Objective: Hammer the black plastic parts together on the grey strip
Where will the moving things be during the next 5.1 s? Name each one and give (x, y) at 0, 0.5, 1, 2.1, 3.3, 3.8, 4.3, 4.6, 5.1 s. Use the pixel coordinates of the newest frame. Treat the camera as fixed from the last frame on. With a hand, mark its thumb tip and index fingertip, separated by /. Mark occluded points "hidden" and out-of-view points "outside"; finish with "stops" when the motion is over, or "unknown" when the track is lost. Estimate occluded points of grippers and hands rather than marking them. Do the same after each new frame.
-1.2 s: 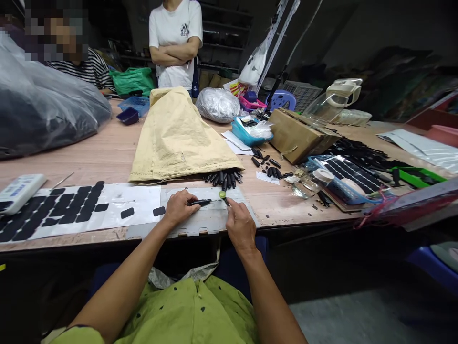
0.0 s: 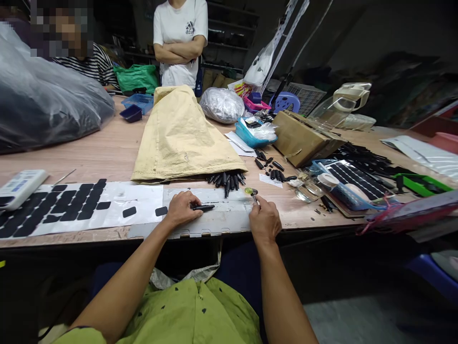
small hammer with yellow-green tip: (256, 201) (256, 200) (255, 200) (254, 198) (217, 208) (256, 200) stops
black plastic part: (203, 207) (205, 248) hidden hidden hidden hidden hidden hidden hidden
black plastic part: hidden hidden hidden (209, 202) (203, 202) (209, 204) (206, 238) hidden hidden
left hand: (200, 212)/(200, 208) (199, 251)/(202, 244) (197, 252)/(201, 247) (206, 204)/(205, 201) (206, 205)/(207, 204) (205, 207)/(205, 204) (199, 241)/(202, 236) (210, 228)/(207, 223) (223, 192)/(221, 192)
right hand: (257, 204)/(255, 196) (256, 202)/(255, 196) (256, 202)/(256, 195) (256, 202)/(256, 195) (221, 212)/(213, 202) (259, 203)/(256, 196) stops

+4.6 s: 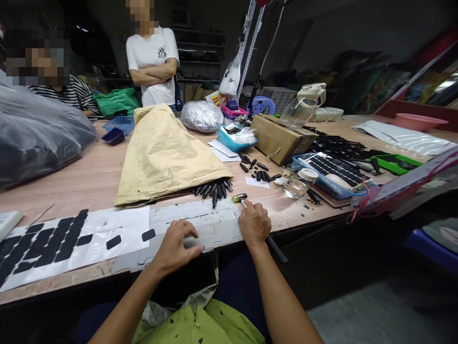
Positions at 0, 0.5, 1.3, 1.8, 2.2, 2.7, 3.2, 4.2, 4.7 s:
small hammer with yellow-green tip: (244, 205) (244, 206) (222, 211) (213, 222) (221, 216) (245, 205) stops
black plastic part: hidden (212, 200) (195, 219) (196, 221) (195, 220) (197, 223) (192, 262) hidden hidden
black plastic part: hidden hidden hidden hidden hidden hidden hidden (205, 192) (197, 218)
left hand: (200, 246)/(197, 241) (211, 203)/(209, 204) (194, 223)/(194, 221) (195, 223)/(194, 220) (193, 224)/(193, 221) (196, 226)/(196, 223) (188, 270)/(193, 262) (204, 196)/(204, 194) (193, 222)/(194, 218)
right hand: (246, 209)/(245, 201) (247, 209)/(245, 201) (226, 215)/(221, 206) (216, 225)/(208, 217) (224, 219)/(218, 210) (246, 209)/(244, 201) stops

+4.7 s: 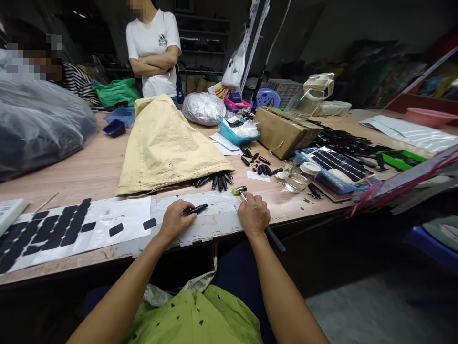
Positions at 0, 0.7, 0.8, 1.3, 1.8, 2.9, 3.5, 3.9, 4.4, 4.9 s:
small hammer with yellow-green tip: (244, 198) (209, 211) (210, 212) (222, 200) (244, 198) (243, 198) (243, 198) (242, 197) (215, 211) (219, 208)
black plastic part: hidden hidden hidden hidden hidden (206, 180) (201, 195) (196, 208) stops
left hand: (193, 213)/(194, 209) (194, 214)/(195, 210) (194, 214)/(195, 210) (193, 214)/(194, 210) (195, 218)/(196, 214) (208, 186)/(205, 180) (198, 200)/(199, 196) (196, 212)/(197, 208) stops
right hand: (246, 201)/(244, 193) (214, 214)/(207, 206) (213, 214)/(206, 206) (226, 204)/(220, 196) (245, 202)/(244, 195) (246, 202)/(244, 194) (245, 201)/(244, 193) (244, 201)/(240, 192) (219, 214)/(212, 205) (222, 211)/(216, 202)

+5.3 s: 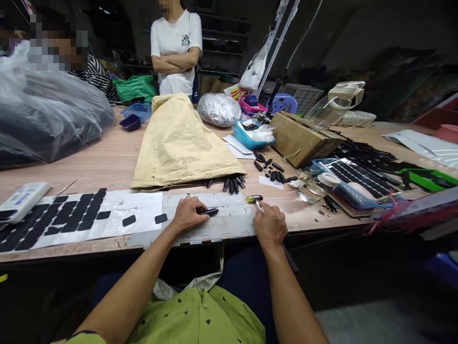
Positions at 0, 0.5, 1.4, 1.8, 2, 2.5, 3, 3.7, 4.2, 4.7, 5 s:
small hammer with yellow-green tip: (260, 206) (258, 206) (258, 205) (257, 205) (257, 206) (258, 206) (234, 216) (221, 220) (261, 201) stops
black plastic part: (208, 212) (202, 247) hidden hidden hidden hidden hidden hidden hidden hidden hidden
black plastic part: hidden hidden (210, 182) (212, 186) (211, 199) (209, 212) (208, 212) (205, 212) (209, 214) (207, 241) hidden
left hand: (207, 216)/(207, 213) (198, 254)/(203, 246) (215, 186)/(211, 180) (211, 189)/(210, 186) (208, 203)/(208, 199) (207, 215)/(207, 211) (207, 215)/(208, 210) (208, 214)/(209, 211) (208, 217)/(208, 214) (204, 246)/(209, 240) (201, 262)/(204, 253)
right hand: (260, 210)/(259, 204) (260, 209)/(259, 204) (260, 209)/(259, 203) (259, 208)/(259, 202) (259, 209)/(259, 202) (258, 209)/(260, 202) (236, 219)/(232, 209) (224, 222)/(217, 211) (262, 202)/(261, 197) stops

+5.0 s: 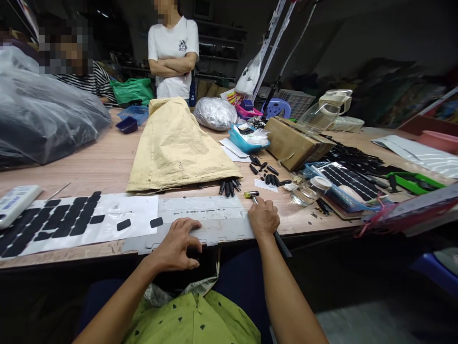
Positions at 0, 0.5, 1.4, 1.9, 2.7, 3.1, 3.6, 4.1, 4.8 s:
small hammer with yellow-green tip: (255, 202) (255, 202) (255, 201) (255, 201) (254, 201) (254, 201) (255, 201) (227, 218) (222, 221)
black plastic part: hidden hidden hidden hidden (201, 199) (201, 199) (203, 217) stops
left hand: (197, 266)/(200, 257) (188, 179)/(190, 182) (181, 164)/(176, 168) (187, 181)/(180, 183) (187, 202)/(189, 190) (190, 203)/(186, 196) (204, 220)/(205, 214) (204, 221)/(206, 218) (203, 221)/(206, 218)
right hand: (256, 204)/(256, 199) (256, 203)/(256, 199) (256, 203)/(256, 198) (256, 203)/(256, 198) (256, 203)/(256, 198) (256, 203)/(256, 198) (255, 204)/(255, 198) (229, 221)/(222, 210) (225, 225)/(218, 214)

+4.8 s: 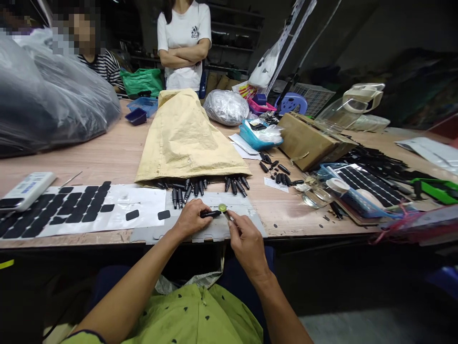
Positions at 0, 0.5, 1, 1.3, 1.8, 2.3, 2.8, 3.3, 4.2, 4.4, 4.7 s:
small hammer with yellow-green tip: (229, 218) (253, 210) (253, 210) (253, 210) (252, 210) (254, 211) (232, 217) (226, 219) (242, 206) stops
black plastic part: (175, 198) (175, 198) (175, 198) (174, 197) (170, 199) (212, 212) (212, 211) (209, 213) (211, 247) hidden hidden
left hand: (209, 217)/(212, 214) (212, 226)/(214, 222) (204, 261)/(207, 252) (179, 197)/(178, 198) (171, 202)/(168, 201) (212, 215)/(212, 211) (212, 215)/(213, 213) (212, 215)/(213, 212) (208, 253)/(211, 247) (205, 242)/(205, 235) (182, 198)/(180, 198)
right hand: (232, 221)/(226, 210) (256, 214)/(253, 205) (255, 214)/(253, 206) (255, 214)/(253, 205) (255, 213)/(253, 205) (256, 214)/(252, 204) (235, 219)/(228, 210) (229, 223)/(221, 213) (246, 210)/(242, 202) stops

